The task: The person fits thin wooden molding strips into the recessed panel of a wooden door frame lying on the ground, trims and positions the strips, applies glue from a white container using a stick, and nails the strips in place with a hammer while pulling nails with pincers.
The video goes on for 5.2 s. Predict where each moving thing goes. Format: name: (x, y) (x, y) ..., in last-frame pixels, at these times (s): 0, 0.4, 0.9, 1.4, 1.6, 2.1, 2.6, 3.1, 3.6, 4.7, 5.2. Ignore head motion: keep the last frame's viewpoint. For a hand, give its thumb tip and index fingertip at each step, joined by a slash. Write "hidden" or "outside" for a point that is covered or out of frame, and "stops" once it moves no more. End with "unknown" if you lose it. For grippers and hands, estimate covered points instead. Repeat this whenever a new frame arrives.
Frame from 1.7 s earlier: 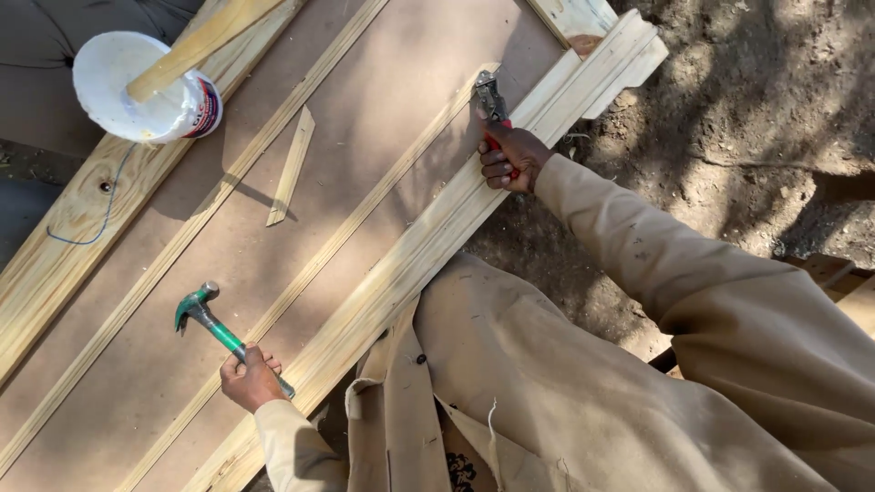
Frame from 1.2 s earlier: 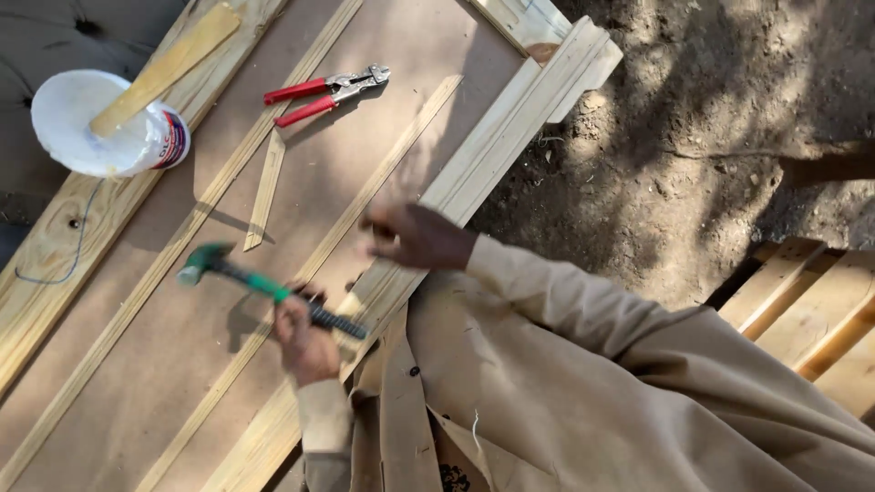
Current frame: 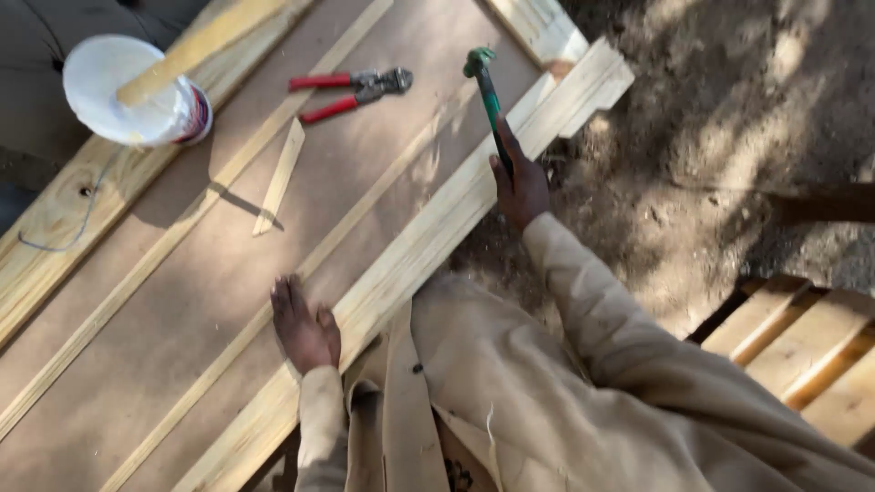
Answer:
green claw hammer: (494, 112) (496, 125) (484, 129) (431, 194) (423, 192) (409, 219) (323, 315) (308, 340) (228, 435) (188, 477) outside
left hand: (321, 307)/(293, 278) (319, 309)/(291, 278) (321, 312)/(292, 279) (321, 313)/(292, 277) (321, 312)/(292, 278) (310, 322)/(278, 290) (246, 388)/(211, 367) (218, 433)/(181, 417) (195, 435)/(167, 417) (178, 459)/(142, 448) outside
right hand: (494, 158)/(498, 118) (499, 170)/(497, 136) (496, 178)/(494, 141) (449, 237)/(442, 203) (445, 231)/(439, 202) (427, 257)/(419, 226) (355, 344)/(341, 320) (338, 367)/(316, 343) (273, 446)/(237, 441) (231, 481)/(187, 481) outside

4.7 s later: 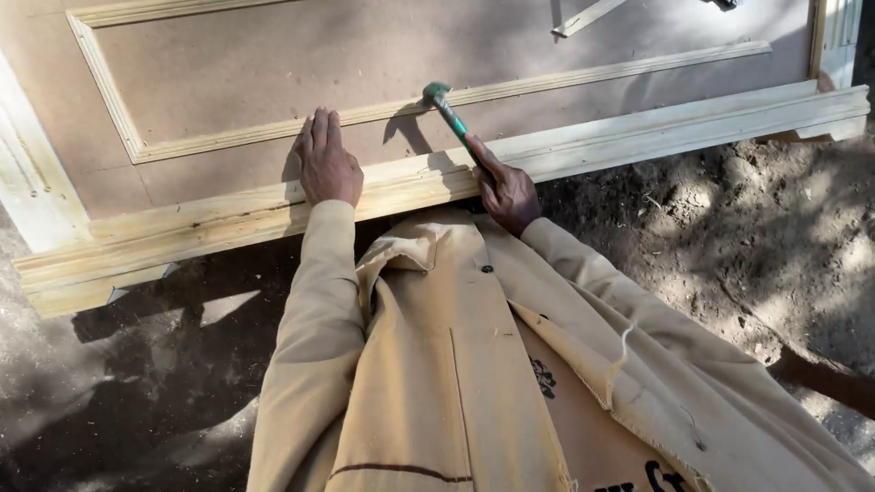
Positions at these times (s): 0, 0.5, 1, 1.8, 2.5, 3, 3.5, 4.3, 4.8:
green claw hammer: (458, 127) (380, 126) (334, 109) (336, 138) (289, 137) (232, 161) (256, 142) (167, 150) (153, 138)
left hand: (345, 155)/(335, 117) (243, 192)/(217, 167) (233, 192)/(211, 160) (236, 189)/(207, 157) (247, 187)/(207, 147) (234, 196)/(154, 173) (223, 195)/(155, 175) (205, 203)/(149, 206) (197, 214)/(134, 211)
right hand: (474, 165)/(464, 126) (411, 167)/(393, 143) (376, 151)/(354, 118) (378, 168)/(351, 138) (333, 166)/(308, 133) (288, 179)/(249, 157) (285, 171)/(297, 161) (211, 168)/(231, 155) (193, 163)/(215, 149)

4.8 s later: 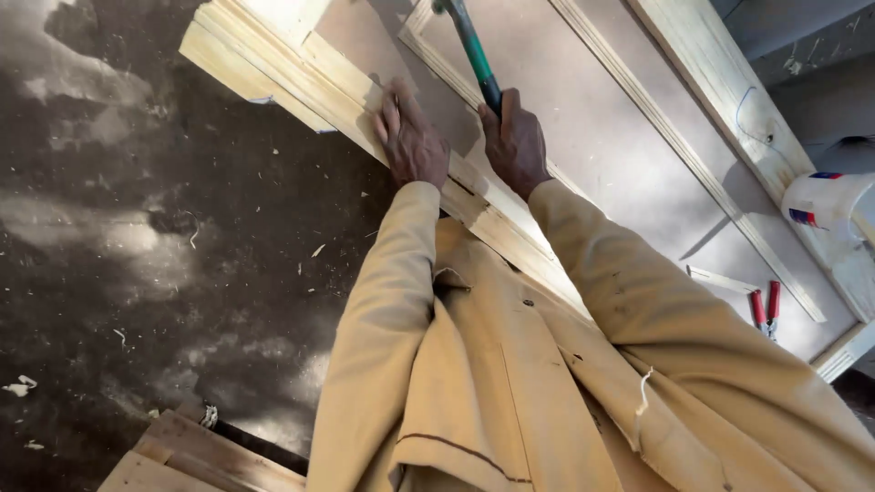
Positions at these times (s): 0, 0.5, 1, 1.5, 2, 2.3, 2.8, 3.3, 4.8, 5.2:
green claw hammer: (477, 57) (474, 58) (472, 41) outside outside outside outside outside (459, 74) (543, 156)
left hand: (417, 124)/(394, 79) (429, 127)/(403, 81) (424, 127)/(407, 81) (421, 126)/(411, 82) (424, 123)/(411, 77) (421, 120)/(412, 76) (422, 126)/(406, 78) (420, 119)/(413, 78) (434, 126)/(414, 77) (437, 105)/(415, 55)
right hand: (482, 105)/(497, 109) (475, 105)/(491, 98) (482, 91)/(499, 97) (544, 18)/(546, 36) (531, 10)/(545, 32) (521, 2)/(535, 20) (521, 11)/(536, 31) outside/(553, 7) (483, 120)/(500, 111) (566, 195)/(577, 200)

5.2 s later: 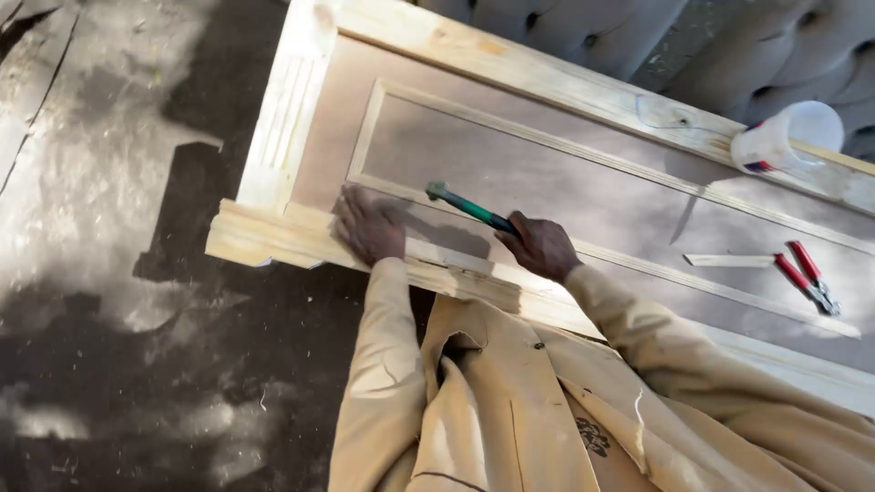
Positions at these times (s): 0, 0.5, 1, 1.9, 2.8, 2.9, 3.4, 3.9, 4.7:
green claw hammer: (479, 212) (695, 342) (766, 382) (809, 368) (788, 352) stops
short mitered wooden molding strip: (731, 260) (731, 260) (731, 260) (731, 260) (870, 305) outside outside (873, 288) (862, 286)
left hand: (384, 210)/(352, 185) (428, 185)/(406, 161) (599, 264)/(606, 249) (669, 269)/(676, 271) (874, 310)/outside outside outside outside outside
right hand: (498, 233)/(513, 233) (702, 371)/(691, 388) (784, 410)/(755, 421) outside outside outside outside outside outside

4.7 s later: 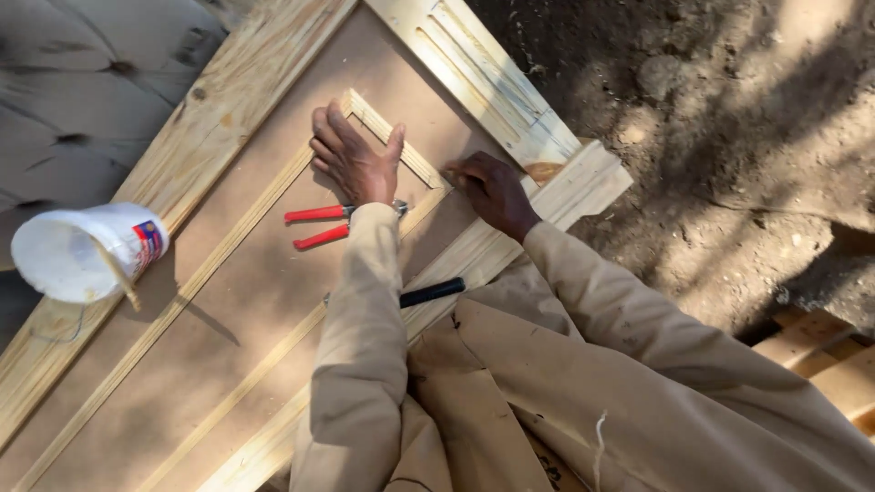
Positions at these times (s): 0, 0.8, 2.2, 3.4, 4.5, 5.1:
green claw hammer: (409, 298) (409, 298) (409, 298) (498, 216) (498, 212) (503, 203)
left hand: (404, 130)/(335, 105) (408, 134)/(391, 146) (410, 138)/(392, 154) (409, 140)/(359, 108) (405, 143)/(357, 118) (411, 135)/(355, 116)
right hand: (454, 176)/(451, 176) (414, 302)/(434, 300) (416, 307)/(424, 295) (509, 250)/(514, 275) (511, 243)/(503, 261) (515, 235)/(506, 253)

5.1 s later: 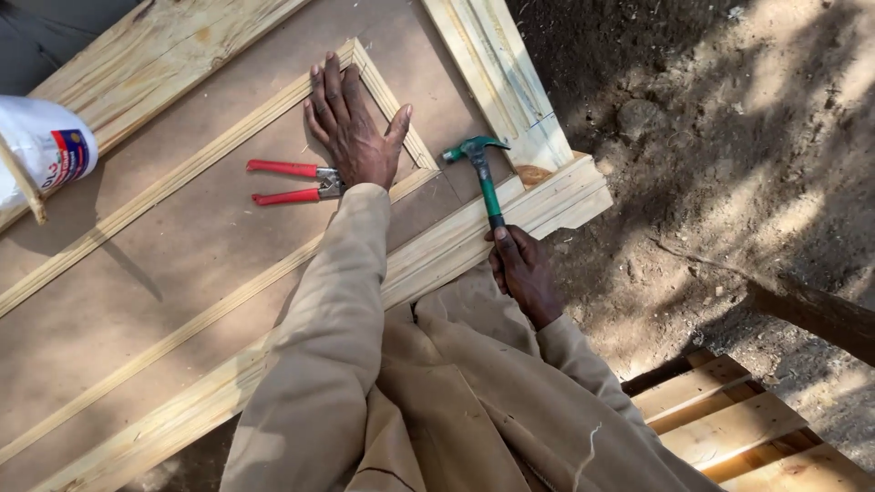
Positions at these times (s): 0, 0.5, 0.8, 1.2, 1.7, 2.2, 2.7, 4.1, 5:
green claw hammer: (489, 195) (490, 199) (492, 199) (490, 198) (492, 198) (486, 194) (465, 140) (491, 185) (487, 193)
left hand: (410, 104)/(353, 66) (413, 105)/(358, 63) (413, 111)/(359, 64) (412, 109)/(358, 63) (413, 108)/(360, 62) (404, 104)/(360, 61) (412, 104)/(329, 61) (412, 105)/(354, 56) (423, 112)/(352, 61)
right hand: (500, 228)/(485, 245) (499, 229)/(485, 246) (501, 228)/(486, 245) (501, 227)/(486, 244) (501, 228)/(485, 243) (498, 224)/(484, 241) (475, 172)/(474, 193) (500, 217)/(492, 237) (498, 224)/(490, 242)

